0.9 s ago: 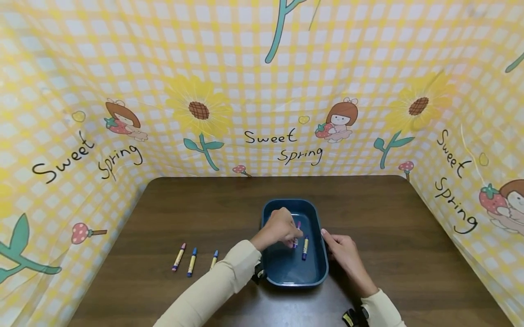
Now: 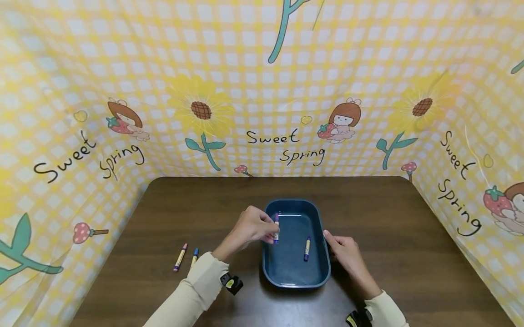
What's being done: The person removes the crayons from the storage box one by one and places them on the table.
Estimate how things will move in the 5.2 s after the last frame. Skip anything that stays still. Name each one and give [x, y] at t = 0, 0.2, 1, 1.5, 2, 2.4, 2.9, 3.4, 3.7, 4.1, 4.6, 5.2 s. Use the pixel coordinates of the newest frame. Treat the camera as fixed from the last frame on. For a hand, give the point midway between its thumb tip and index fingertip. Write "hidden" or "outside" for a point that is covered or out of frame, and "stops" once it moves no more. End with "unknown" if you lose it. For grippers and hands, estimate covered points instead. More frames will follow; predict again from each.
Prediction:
reddish-purple crayon with yellow wrapper: [276, 229] [269, 228] [238, 238] [236, 244] [228, 250] [224, 254] [218, 261] stops
left hand: [269, 229] [261, 229] [232, 237] [228, 245] [222, 250] [217, 255] [211, 262] [208, 261] [210, 259] [222, 240] [247, 223] [270, 219]

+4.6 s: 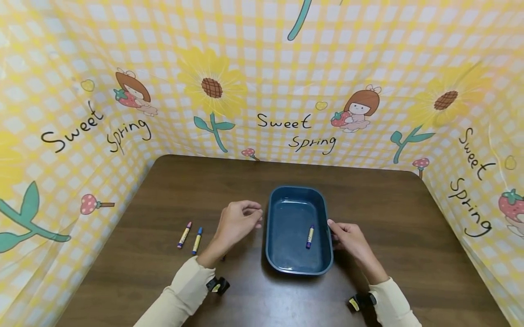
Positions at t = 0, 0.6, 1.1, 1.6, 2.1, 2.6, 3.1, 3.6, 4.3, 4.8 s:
left hand: [253, 209] [277, 206] [289, 212] [302, 223] [301, 233] [303, 235] [303, 233] [306, 230] stops

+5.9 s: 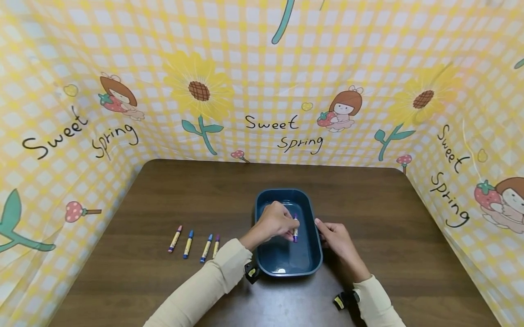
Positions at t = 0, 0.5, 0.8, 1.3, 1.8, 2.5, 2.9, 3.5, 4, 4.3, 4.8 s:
violet crayon with yellow wrapper: [296, 229] [293, 229] [288, 230] [283, 229] [275, 229] [253, 227] [241, 227] [231, 232] [229, 240] [227, 247] [229, 248]
left hand: [287, 226] [285, 227] [281, 227] [275, 227] [267, 226] [245, 223] [233, 223] [223, 229] [221, 236] [220, 241] [219, 244]

